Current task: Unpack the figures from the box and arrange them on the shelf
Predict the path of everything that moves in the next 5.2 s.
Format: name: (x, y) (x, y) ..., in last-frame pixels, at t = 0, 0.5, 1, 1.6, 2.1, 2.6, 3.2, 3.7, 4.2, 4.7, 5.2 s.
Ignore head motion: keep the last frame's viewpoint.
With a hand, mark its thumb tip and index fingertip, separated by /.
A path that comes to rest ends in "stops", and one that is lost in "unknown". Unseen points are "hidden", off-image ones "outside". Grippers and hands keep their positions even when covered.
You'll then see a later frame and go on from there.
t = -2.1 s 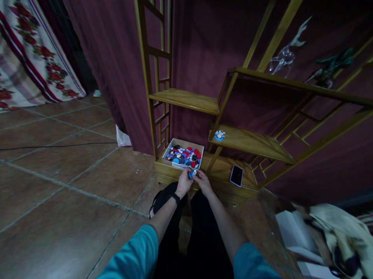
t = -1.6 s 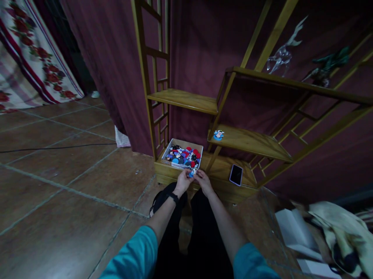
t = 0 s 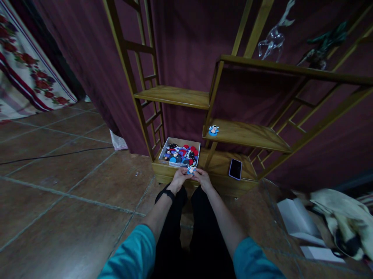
left hand: (193, 176)/(189, 171) (193, 177)/(189, 172) (191, 173)/(189, 170) (190, 171)/(189, 170) (190, 171)/(188, 171) (191, 172)/(188, 172) (191, 173)/(191, 169) (191, 173)/(190, 168) (190, 171)/(190, 170) (190, 169)/(191, 170) (188, 167)/(192, 170)

